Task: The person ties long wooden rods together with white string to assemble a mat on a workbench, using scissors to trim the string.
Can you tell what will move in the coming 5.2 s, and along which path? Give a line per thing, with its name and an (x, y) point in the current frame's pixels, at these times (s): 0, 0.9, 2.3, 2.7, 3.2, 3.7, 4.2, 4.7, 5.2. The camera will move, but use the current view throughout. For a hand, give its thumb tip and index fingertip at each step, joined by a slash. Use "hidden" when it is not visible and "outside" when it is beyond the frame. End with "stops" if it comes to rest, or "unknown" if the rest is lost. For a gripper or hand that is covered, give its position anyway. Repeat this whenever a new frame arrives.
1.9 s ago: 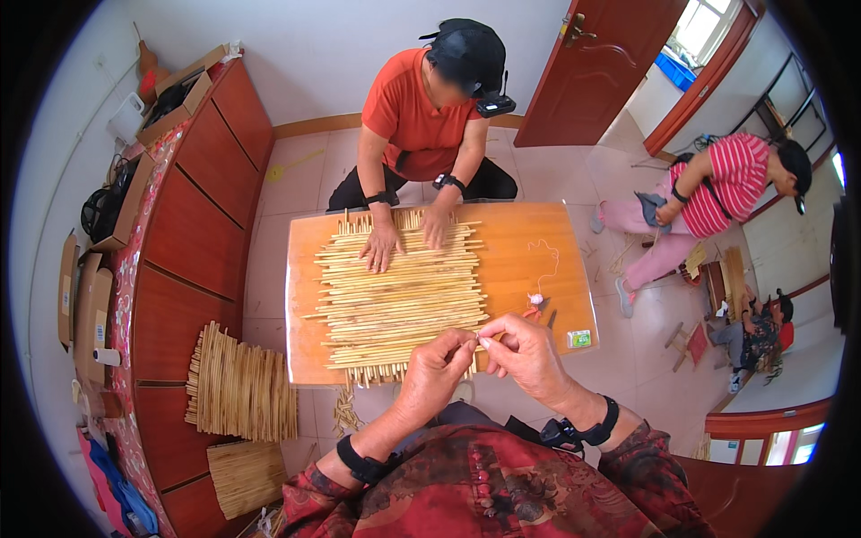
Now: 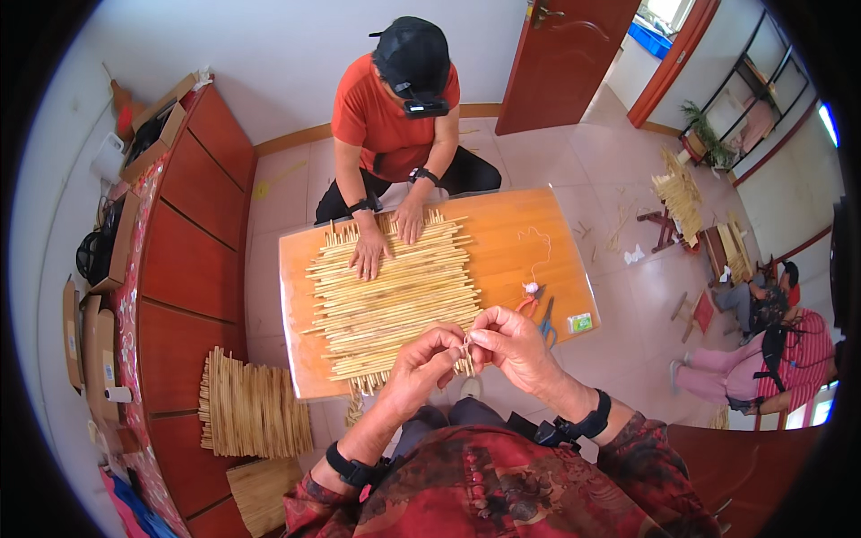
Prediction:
white string with needle: (467, 343) (473, 341) (473, 345) (487, 345) (487, 347) (496, 355) (492, 353) (481, 334) (467, 327)
left hand: (457, 349)/(461, 350) (462, 344)/(463, 343) (468, 345)/(470, 349) (464, 352)/(468, 354) (473, 354)/(474, 356) (479, 346)/(481, 348) (477, 343)/(477, 344) (475, 335)/(473, 337) (460, 332)/(465, 334)
right hand: (480, 330)/(476, 331) (490, 334)/(483, 332) (487, 356)/(485, 338) (505, 340)/(507, 341) (514, 351)/(509, 328) (513, 363)/(507, 362) (508, 362)/(503, 362) (490, 344)/(488, 337) (480, 338)/(479, 329)

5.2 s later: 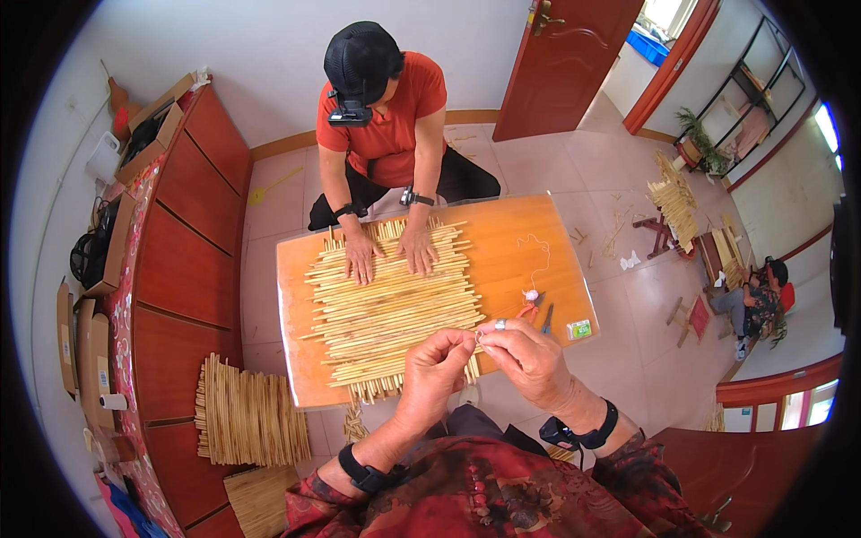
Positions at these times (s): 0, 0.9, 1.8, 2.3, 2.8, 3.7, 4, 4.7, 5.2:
white string with needle: (478, 336) (484, 339) (485, 343) (479, 337) (475, 331) (485, 337) (470, 349) (490, 366) (553, 373)
left hand: (470, 341)/(476, 343) (475, 341)/(478, 345) (474, 345)/(477, 349) (475, 343)/(476, 346) (472, 338)/(477, 334) (470, 351)/(484, 339) (464, 356)/(473, 347) (513, 382)/(515, 355) (492, 413)/(496, 405)
right hand: (491, 347)/(491, 338) (496, 344)/(493, 341) (498, 349)/(498, 340) (490, 350)/(490, 340) (487, 339)/(488, 331) (495, 330)/(493, 328) (495, 344)/(495, 335) (502, 390)/(501, 388) (627, 332)/(619, 331)

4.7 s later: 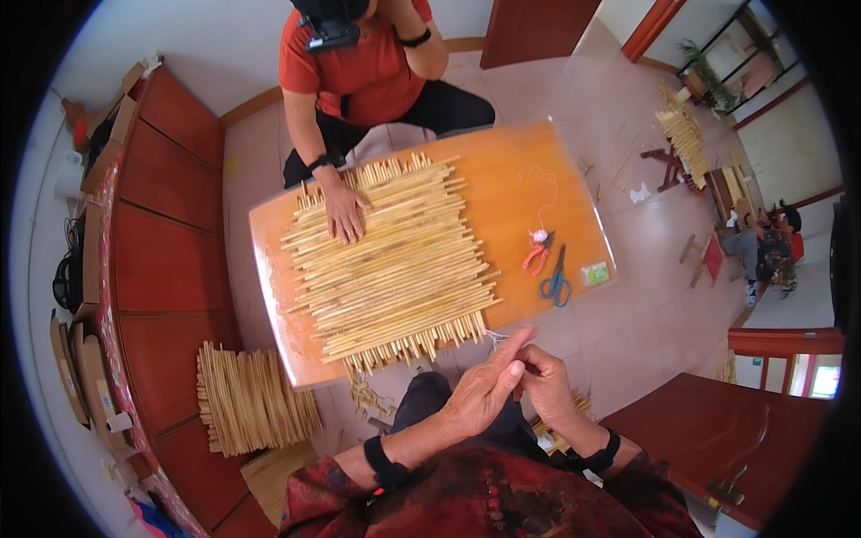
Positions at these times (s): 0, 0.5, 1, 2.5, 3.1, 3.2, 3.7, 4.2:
white string with needle: (495, 339) (571, 336) (527, 337) (516, 365) (489, 343) (494, 343) (493, 359) (494, 354)
left hand: (525, 367)/(526, 326) (501, 383)/(506, 374) (415, 402)/(416, 398) (446, 304)/(445, 282) stops
right hand: (511, 367)/(510, 363) (660, 287)/(649, 285) (646, 259)/(642, 252) (492, 334)/(489, 333) (494, 320)/(490, 320) (497, 319)/(493, 320) (483, 330)/(481, 331) (481, 331)/(478, 333)

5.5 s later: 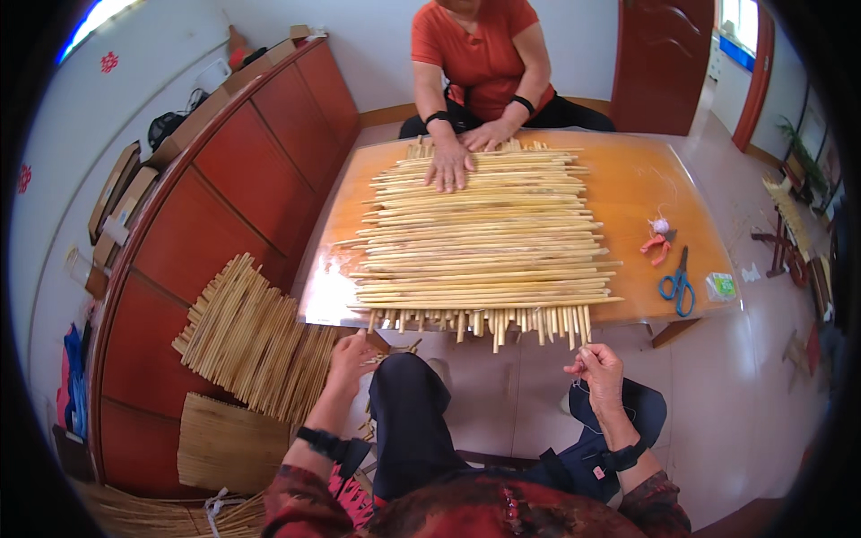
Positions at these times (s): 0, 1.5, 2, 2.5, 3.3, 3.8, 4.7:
mat of wooden rods: (482, 239) (489, 268) stops
white string with needle: (584, 386) (605, 402) (610, 416) (616, 403) (582, 378) (574, 376) (582, 377)
left hand: (368, 327)/(371, 332) (371, 325)/(382, 328) (363, 338)/(364, 348) (421, 308)/(414, 281) (418, 309)/(411, 279) (422, 311)/(414, 282) (507, 294)/(496, 265)
right hand: (586, 351)/(582, 354) (621, 352)/(617, 350) (618, 328)/(614, 329) (624, 328)/(620, 328) (559, 300)/(559, 296) (553, 309)/(554, 306) (552, 309)/(554, 306)

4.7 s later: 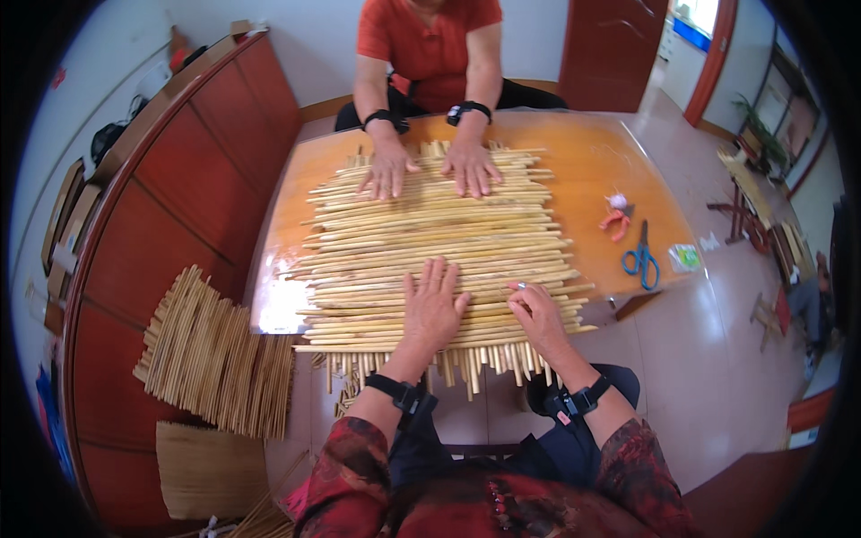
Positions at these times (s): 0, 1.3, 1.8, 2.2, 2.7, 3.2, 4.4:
white string with needle: (552, 370) (591, 373) (603, 397) (608, 404) (605, 407) (605, 399) hidden
left hand: (459, 293)/(444, 264) (501, 314)/(491, 278) (500, 322)/(520, 309) (506, 333)/(525, 321) stops
right hand: (510, 303)/(511, 300) (614, 293)/(608, 293) (556, 352)/(553, 354) (549, 353)/(542, 349) (546, 355)/(541, 356) (540, 353)/(537, 344) (534, 352)/(524, 346)

